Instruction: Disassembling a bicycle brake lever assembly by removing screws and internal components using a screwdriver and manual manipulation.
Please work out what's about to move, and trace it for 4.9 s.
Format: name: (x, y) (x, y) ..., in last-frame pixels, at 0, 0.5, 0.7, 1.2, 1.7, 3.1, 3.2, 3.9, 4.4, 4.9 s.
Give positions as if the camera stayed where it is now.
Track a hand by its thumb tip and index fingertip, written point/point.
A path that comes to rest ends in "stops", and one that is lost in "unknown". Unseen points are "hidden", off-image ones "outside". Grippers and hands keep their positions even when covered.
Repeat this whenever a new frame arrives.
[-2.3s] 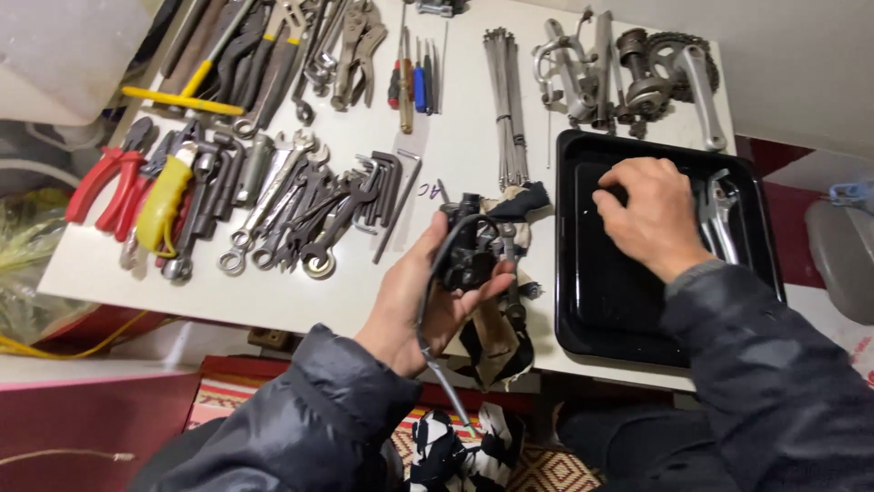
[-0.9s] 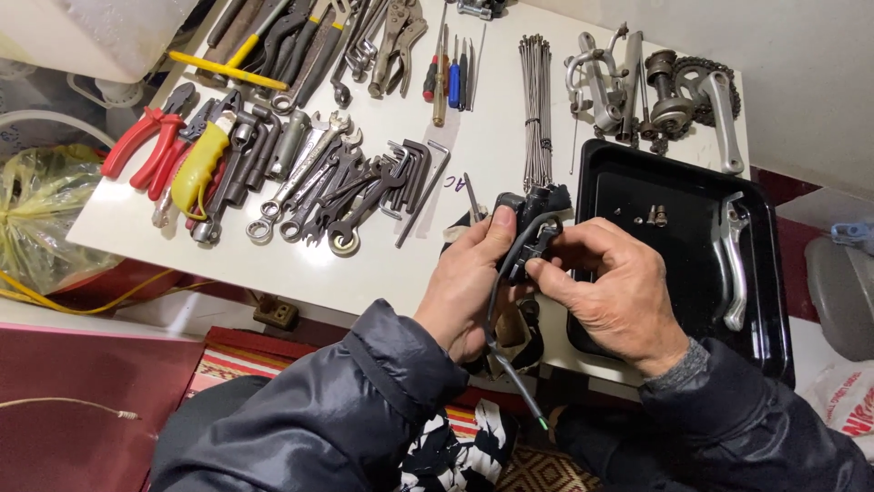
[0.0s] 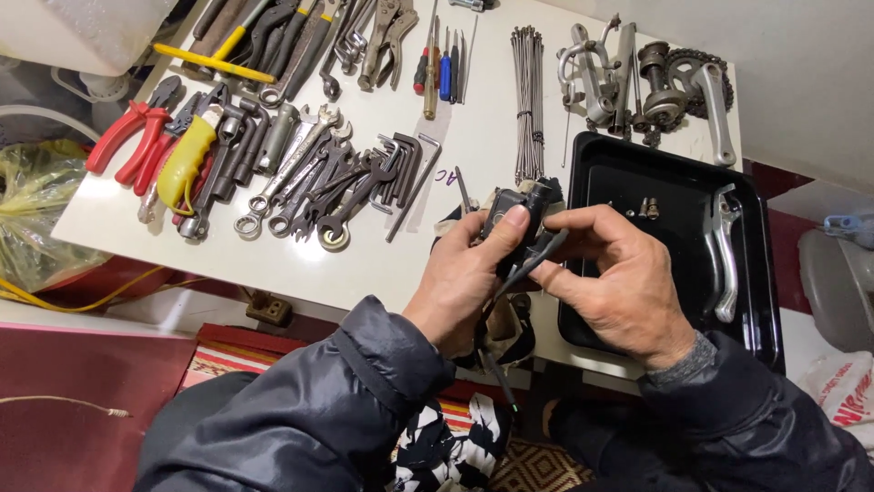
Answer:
black brake lever housing: (519, 230) (511, 249) (510, 250) (518, 261) (519, 269) (501, 260) (508, 260) (525, 260) stops
small black switch with cable: (526, 267) (468, 235) (466, 236) (471, 246) (488, 247) (784, 150) (834, 191) (826, 265) (757, 244) (756, 238)
left hand: (512, 216)/(522, 231) (495, 212)/(528, 236) (495, 214)/(529, 250) (505, 222)/(530, 244) (513, 239)/(530, 261) (491, 233)/(511, 250) (499, 232)/(518, 252) (516, 228)/(538, 246) (506, 231)/(528, 247) (512, 231)/(528, 250)
right hand: (536, 275)/(547, 230) (555, 264)/(543, 239) (554, 265)/(541, 244) (538, 287)/(522, 215) (543, 290)/(522, 247) (799, 206)/(813, 182) (822, 215)/(841, 193) (827, 264)/(834, 259) (759, 266)/(769, 243) (751, 262)/(768, 236)

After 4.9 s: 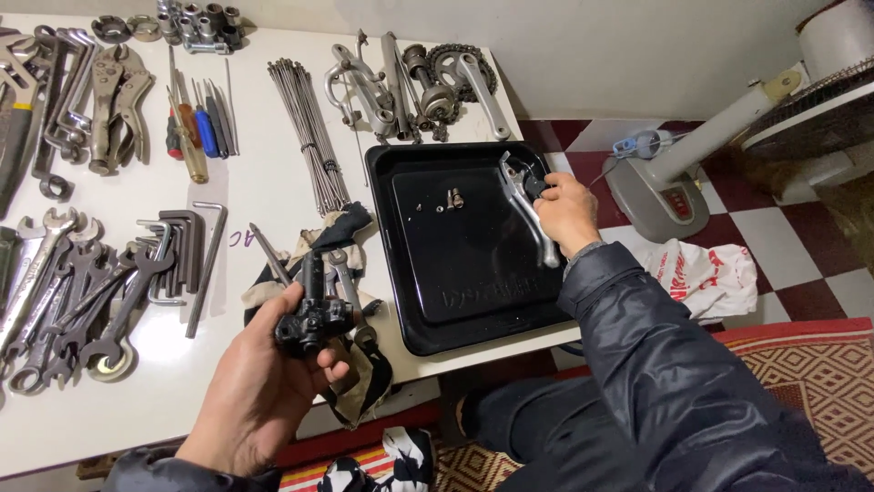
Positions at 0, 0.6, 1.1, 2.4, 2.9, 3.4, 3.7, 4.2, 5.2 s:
black brake lever housing: (314, 312) (445, 257) (539, 218) (386, 254) (334, 277) (311, 295) (298, 309) (251, 326) (154, 394)
small black switch with cable: (535, 187) (559, 155) (556, 160) (538, 234) (521, 241) (486, 254) (486, 254) (486, 254) hidden
left hand: (288, 288)/(321, 295) (451, 226)/(453, 252) (567, 248)/(550, 240) (347, 199)/(404, 236) (285, 237)/(356, 248) (276, 259)/(335, 274) (272, 279)/(316, 305) (149, 302)/(310, 311) (120, 373)/(150, 345)
right hand: (543, 207)/(547, 180) (576, 156)/(569, 136) (568, 169)/(566, 153) (526, 203)/(540, 203) (478, 215)/(481, 187) (352, 311)/(333, 285) (335, 322)/(318, 294) (304, 336)/(261, 326) (243, 308)/(228, 285)

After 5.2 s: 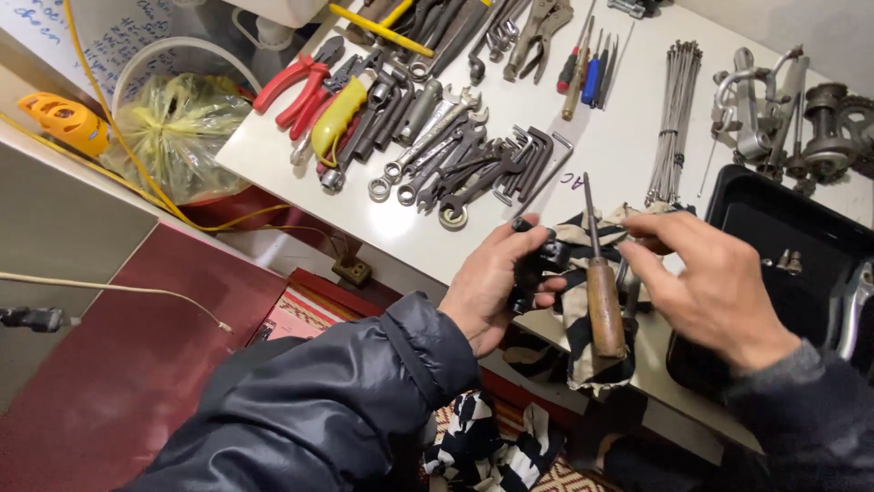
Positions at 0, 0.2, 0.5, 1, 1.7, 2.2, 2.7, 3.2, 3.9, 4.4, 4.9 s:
black brake lever housing: (533, 262) (491, 254) (480, 238) (484, 239) (498, 252) (507, 262) stops
dark open-end wrench: (481, 180) (481, 180) (481, 180) (481, 180) (481, 180) (481, 180) (473, 178) (454, 158) (466, 153) stops
left hand: (537, 235)/(546, 228) (488, 218)/(504, 227) (454, 179)/(497, 212) (468, 187)/(495, 216) (490, 206)/(507, 235) (503, 219)/(519, 243) stops
right hand: (633, 250)/(629, 224) (577, 203)/(573, 192) (533, 189)/(527, 177) (556, 171)/(549, 162) (542, 136)/(521, 130) (510, 175)/(494, 134) (500, 166)/(486, 144) (491, 147)/(485, 143) (556, 142)/(554, 136) (540, 151)/(532, 140) (544, 146)/(518, 131)

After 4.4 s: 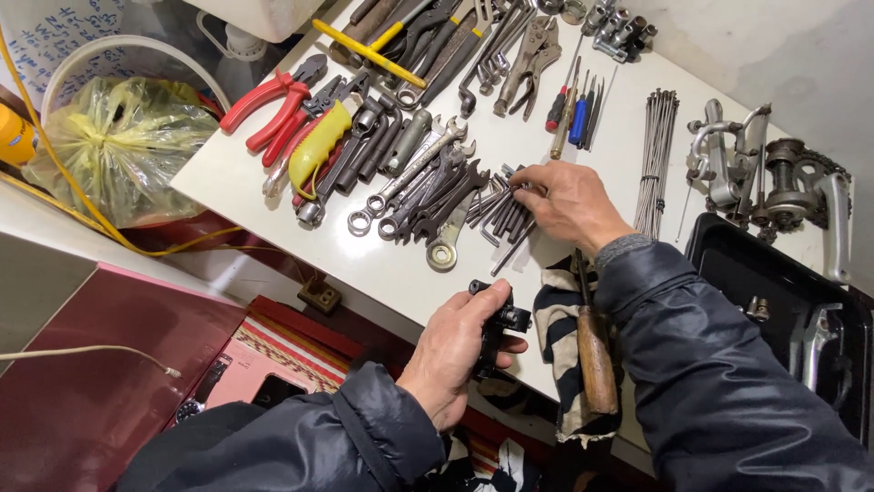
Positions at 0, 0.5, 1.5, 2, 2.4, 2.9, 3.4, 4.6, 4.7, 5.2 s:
silver hex key: (492, 230) (492, 230) (492, 230) (492, 230) (492, 230) (491, 230) (504, 219) (520, 226) (526, 231) (521, 234)
left hand: (497, 286)/(510, 308) (492, 282)/(508, 305) (465, 261)/(509, 302) (473, 262)/(505, 306) (477, 264)/(506, 304) (477, 266)/(505, 302) (481, 266)/(508, 303) (488, 274)/(513, 306) stops
right hand: (523, 194)/(514, 182) (527, 190)/(500, 172) (510, 192)/(503, 185) (544, 187)/(538, 180) (522, 184)/(525, 184) (519, 183)/(527, 189) (541, 188)/(536, 170) (548, 190)/(540, 188) (550, 186)/(540, 182) (528, 185)/(530, 185)

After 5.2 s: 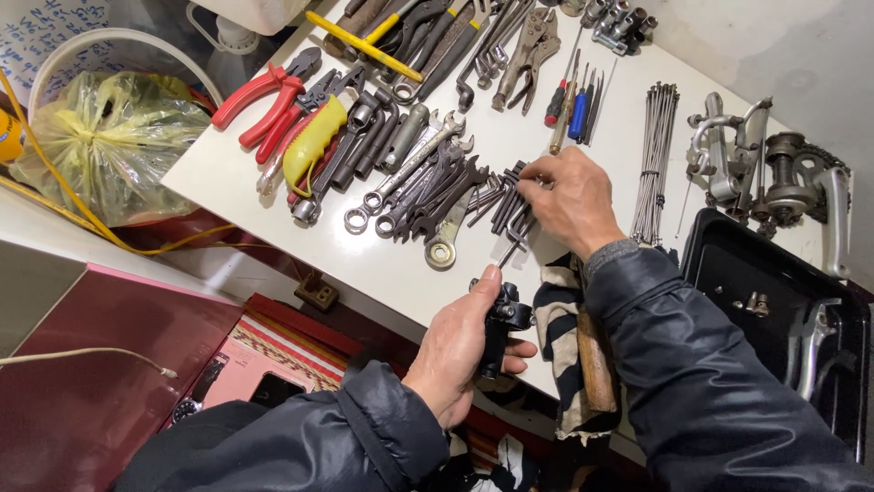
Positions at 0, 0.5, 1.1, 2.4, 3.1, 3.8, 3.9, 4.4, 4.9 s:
black brake lever housing: (501, 325) (500, 324) (503, 325) (493, 311) (486, 299) (481, 280) (479, 276) (486, 268) (489, 274)
dark hex key: hidden hidden (486, 195) (490, 201) (536, 286) (538, 304) (537, 304) (544, 312) (567, 297)
left hand: (487, 268)/(512, 304) (487, 268)/(513, 304) (488, 267)/(515, 304) (476, 260)/(505, 286) (471, 257)/(496, 280) (487, 265)/(487, 262) (489, 266)/(486, 254) (512, 280)/(483, 227) (522, 288)/(469, 235)
right hand: (524, 180)/(526, 180) (508, 187)/(506, 178) (512, 188)/(507, 181) (514, 193)/(512, 186) (570, 303)/(560, 284) (567, 317)/(550, 306) (566, 318)/(549, 309) (577, 328)/(556, 320) (602, 301)/(595, 279)

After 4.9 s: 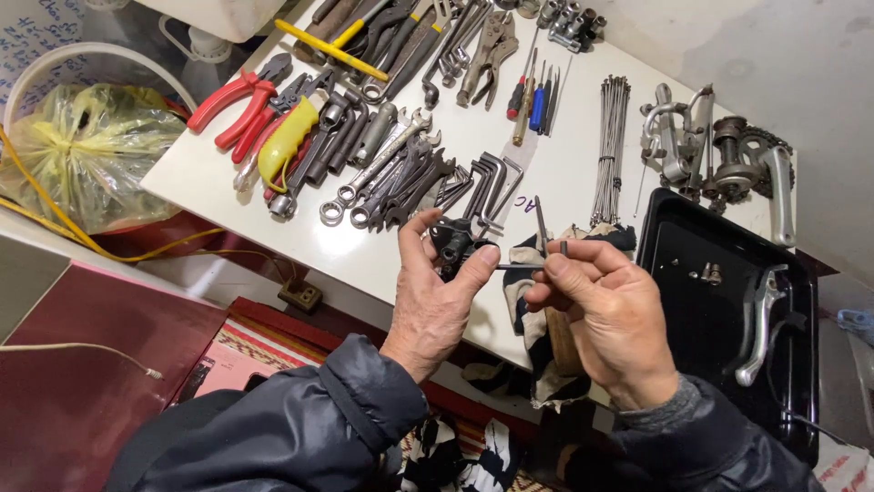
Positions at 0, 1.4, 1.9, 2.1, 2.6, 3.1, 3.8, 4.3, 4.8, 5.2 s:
black brake lever housing: (457, 247) (461, 259) (454, 249) (459, 245) (470, 261) (484, 272) (508, 290) (508, 302) (514, 292) (508, 288)
dark hex key: (530, 265) (506, 278) (511, 280) (511, 282) hidden hidden (542, 283) (540, 288) (558, 280) (558, 280)
left hand: (487, 257)/(438, 213) (453, 227)/(441, 227) (470, 244)/(444, 214) (479, 246)/(447, 209) (502, 261)/(458, 237) (537, 258)/(483, 245) (509, 244)/(524, 278) (523, 251)/(518, 279) (529, 242)/(523, 261) (509, 235)/(522, 258)
right hand: (559, 266)/(553, 248) (507, 258)/(502, 248) (505, 280)/(499, 258) (512, 281)/(504, 262) (531, 259)/(512, 298) (545, 250)/(525, 307) (546, 292)/(538, 296) (559, 271)/(538, 271) (566, 287)/(557, 276) (562, 305)/(552, 283)

